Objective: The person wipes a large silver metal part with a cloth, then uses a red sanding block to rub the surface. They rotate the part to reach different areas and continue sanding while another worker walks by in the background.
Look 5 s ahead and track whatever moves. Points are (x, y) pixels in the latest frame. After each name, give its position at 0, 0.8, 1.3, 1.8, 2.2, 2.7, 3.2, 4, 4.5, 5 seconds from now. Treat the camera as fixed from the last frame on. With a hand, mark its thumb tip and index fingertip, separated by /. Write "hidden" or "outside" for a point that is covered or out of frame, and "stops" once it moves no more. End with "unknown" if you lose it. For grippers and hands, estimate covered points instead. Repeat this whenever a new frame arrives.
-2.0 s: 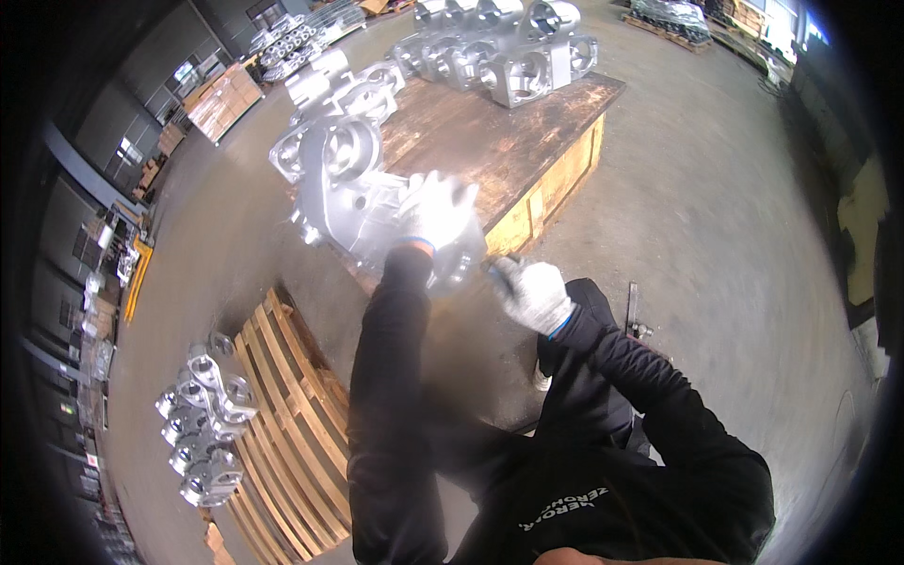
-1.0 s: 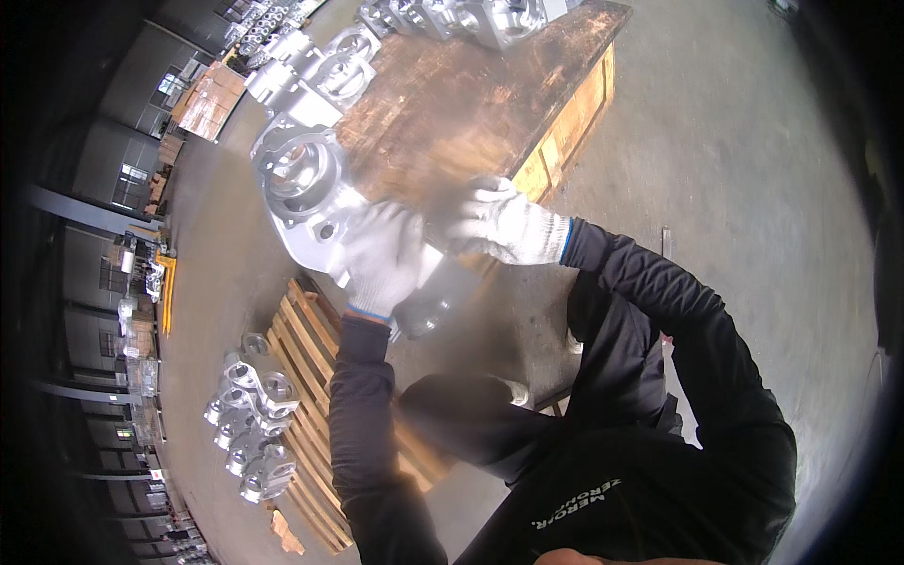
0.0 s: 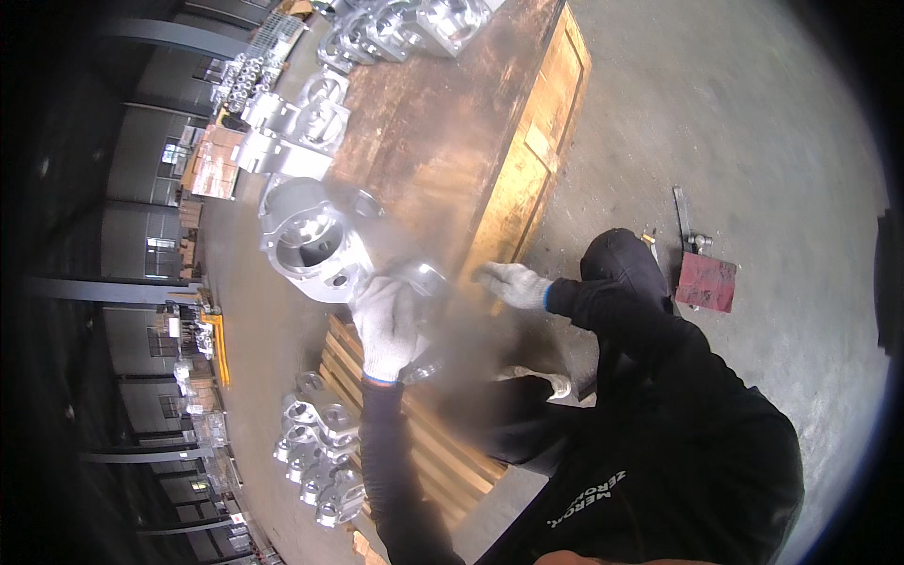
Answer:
large silver metal housing: (370, 275) (370, 283) (368, 278) (371, 282) (375, 287) (367, 281) (404, 211) (406, 208) (405, 212) (391, 215)
small blue-handled deburring tool: hidden hidden hidden hidden hidden (501, 325) (534, 215) (523, 220) (528, 225) (533, 230)
left hand: (401, 296)/(406, 293) (405, 298)/(409, 297) (418, 308)/(423, 307) (418, 297)/(422, 300) (414, 286)/(416, 302) (406, 264)/(410, 278) (431, 129)/(429, 171) (432, 130)/(425, 177) (433, 129)/(430, 171) (436, 132)/(437, 167)
right hand: (487, 283)/(477, 272) (467, 296)/(463, 286) (468, 297)/(467, 286) (489, 319)/(484, 305) (507, 362)/(499, 346) (480, 335)/(483, 330) (529, 219)/(532, 209) (517, 225)/(519, 210) (513, 276)/(515, 258) (544, 250)/(543, 232)

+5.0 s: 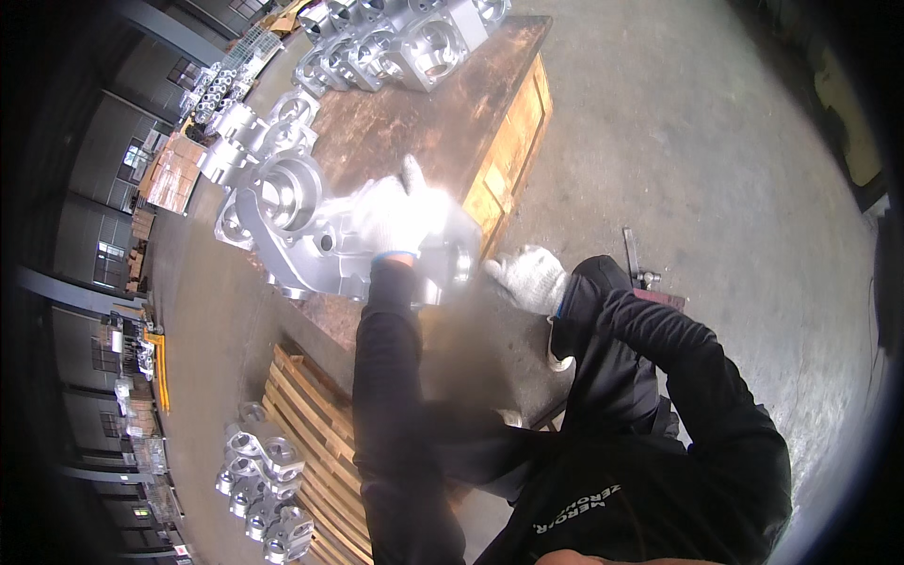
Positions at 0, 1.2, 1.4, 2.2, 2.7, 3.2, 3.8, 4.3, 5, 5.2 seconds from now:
dark red sanding pad: (661, 301) (661, 301) (661, 301) (660, 309) (700, 198) (361, 385) (422, 373) (430, 370) (435, 379) (509, 300)
small blue-handled deburring tool: (489, 266) (638, 359) (636, 355) hidden hidden hidden hidden hidden hidden hidden
left hand: (410, 160)/(405, 196) (356, 182)/(341, 187) (345, 188)/(332, 188) (355, 220)/(351, 189) (522, 221)/(477, 188) (435, 381)/(378, 369) (406, 364)/(407, 354) (422, 356)/(411, 356) (431, 373)/(416, 353) (416, 352)/(403, 332)
right hand: (499, 285)/(499, 268) (636, 361)/(638, 363) (631, 362)/(635, 359) (632, 319)/(652, 317) (698, 217)/(701, 205) (446, 363)/(422, 349) (443, 313)/(434, 298) (449, 353)/(439, 321) (464, 390)/(437, 343) (535, 309)/(522, 277)

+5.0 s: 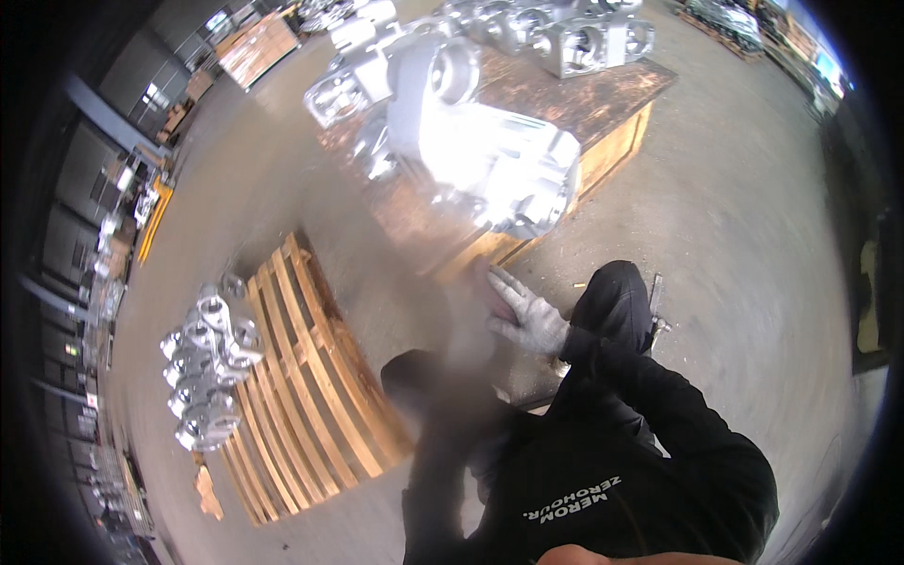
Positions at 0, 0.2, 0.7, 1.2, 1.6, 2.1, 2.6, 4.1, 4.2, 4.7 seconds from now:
large silver metal housing: (473, 148) (473, 148) (471, 141) (471, 142) (470, 139) (471, 141) (477, 143) (453, 151) (454, 152) (460, 154)
dark red sanding pad: (490, 294) (591, 247) (548, 215) (536, 226) (554, 226) (548, 214) (583, 133) (457, 74) stops
left hand: (459, 305)/(458, 278) (487, 260)/(475, 242) (556, 142)/(544, 130) (551, 141)/(542, 133) (550, 143)/(544, 132) (551, 146)/(544, 134) (460, 46)/(446, 22) (408, 36)/(421, 41) (406, 37)/(420, 43) (424, 45)/(417, 46)
right hand: (495, 326)/(493, 271) (593, 278)/(598, 243) (574, 232)/(548, 218) (543, 253)/(521, 233) (552, 225)/(544, 213) (564, 237)/(542, 216) (596, 170)/(585, 126) (446, 73)/(434, 70) (441, 76)/(431, 73) (468, 98)/(459, 81)

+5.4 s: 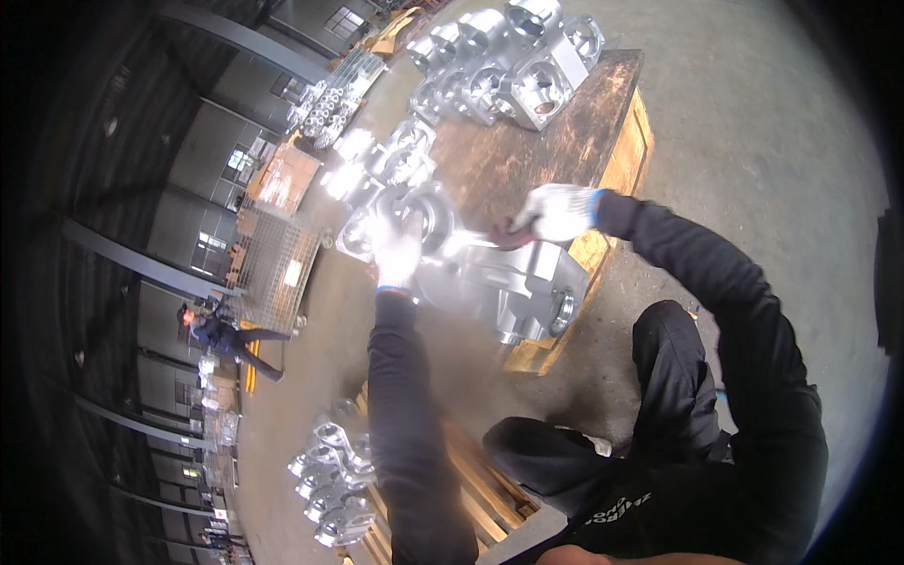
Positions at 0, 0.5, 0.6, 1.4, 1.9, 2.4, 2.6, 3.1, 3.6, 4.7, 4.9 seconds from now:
large silver metal housing: (483, 268) (481, 274) (476, 283) (455, 282) (448, 286) (451, 297) stops
dark red sanding pad: (511, 233) (570, 259) (573, 285) (517, 310) (484, 324) (494, 360) (494, 364) (488, 369) (495, 364) (497, 338) (481, 346)
left hand: (412, 214)/(399, 189) (399, 191)/(384, 200) (408, 195)/(394, 195) (414, 229)/(398, 208) (396, 245)/(392, 251) (436, 329)/(421, 326) (439, 326)/(427, 323) (439, 325)/(426, 320) (440, 326)/(421, 320) (504, 344)/(501, 337) (481, 346)/(477, 342)
right hand: (543, 232)/(512, 235) (575, 270)/(561, 255) (576, 300)/(559, 283) (470, 392)/(473, 365) (519, 337)/(490, 325) (497, 359)/(486, 353) (481, 358)/(476, 364) (483, 364)/(472, 356) (482, 366)/(478, 363) (503, 302)/(504, 262) (442, 214)/(450, 172)

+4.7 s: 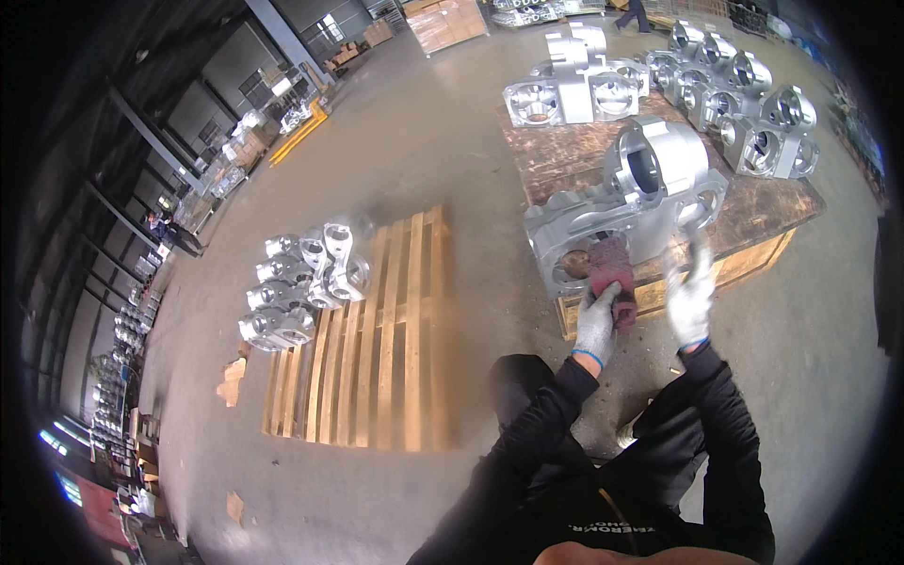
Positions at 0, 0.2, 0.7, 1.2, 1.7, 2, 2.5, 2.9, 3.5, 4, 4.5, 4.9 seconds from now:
dark red sanding pad: (610, 275) (588, 269) (581, 251) (602, 251) (576, 246) (606, 250) (593, 249) (611, 249) (611, 250) (606, 249) (589, 248) (616, 249)
left hand: (614, 285)/(611, 278) (590, 270)/(586, 264) (576, 231)/(574, 228) (604, 270)/(599, 253) (578, 233)/(577, 226) (608, 267)/(607, 254) (591, 275)/(589, 270) (612, 243)/(608, 242) (614, 245)/(608, 240) (606, 258)/(604, 248) (583, 238)/(581, 236) (614, 271)/(612, 259)
right hand: (669, 251)/(692, 225) (692, 150)/(710, 133) (683, 121)/(697, 107) (669, 128)/(671, 127) (671, 133)/(675, 128) (682, 134)/(686, 127) (700, 138)/(703, 126) (693, 135)/(695, 126) (697, 140)/(693, 131) (701, 140)/(697, 128) stops

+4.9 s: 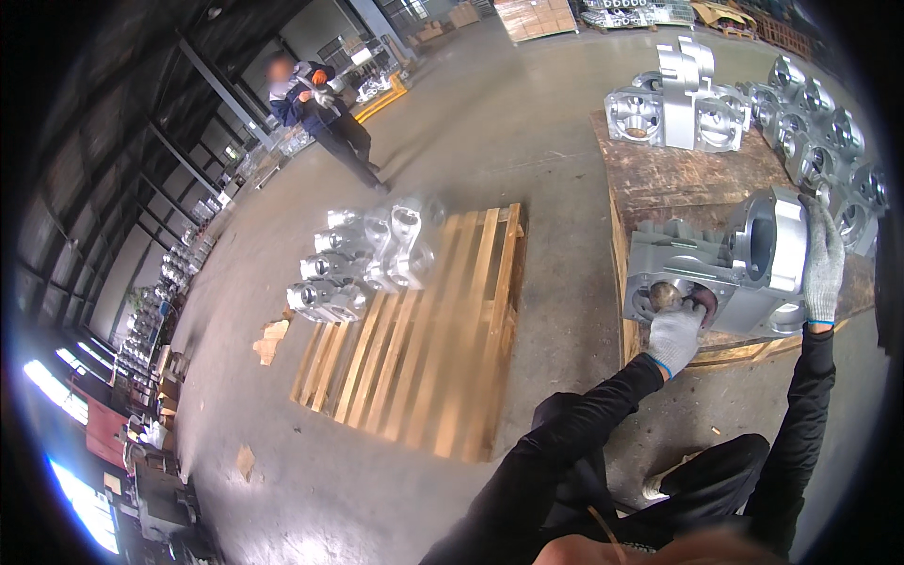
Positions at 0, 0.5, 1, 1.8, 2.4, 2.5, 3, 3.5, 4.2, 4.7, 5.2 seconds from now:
large silver metal housing: (727, 275) (729, 275) (727, 273) (727, 271) (727, 272) (727, 273) (747, 276) (764, 290) (761, 284) (749, 285) (749, 273)
dark red sanding pad: (701, 304) (699, 303) (696, 305) (694, 306) (692, 307) (692, 306) (680, 303) (664, 298) (664, 304) (668, 300) (648, 300)
left hand: (693, 327)/(695, 313) (688, 325)/(689, 318) (686, 326)/(688, 318) (685, 327)/(688, 316) (683, 329)/(687, 318) (682, 329)/(686, 317) (677, 329)/(680, 308) (654, 319)/(652, 311) (675, 303)/(670, 290) (670, 321)/(665, 313) (646, 285)/(654, 286)
right hand: (814, 218)/(809, 197) (813, 218)/(807, 198) (810, 216)/(803, 200) (808, 213)/(801, 201) (806, 214)/(800, 201) (806, 214)/(799, 202) (798, 211)/(798, 203) (792, 208)/(787, 205) (789, 207)/(786, 201) (790, 206)/(788, 200) (799, 207)/(794, 201)

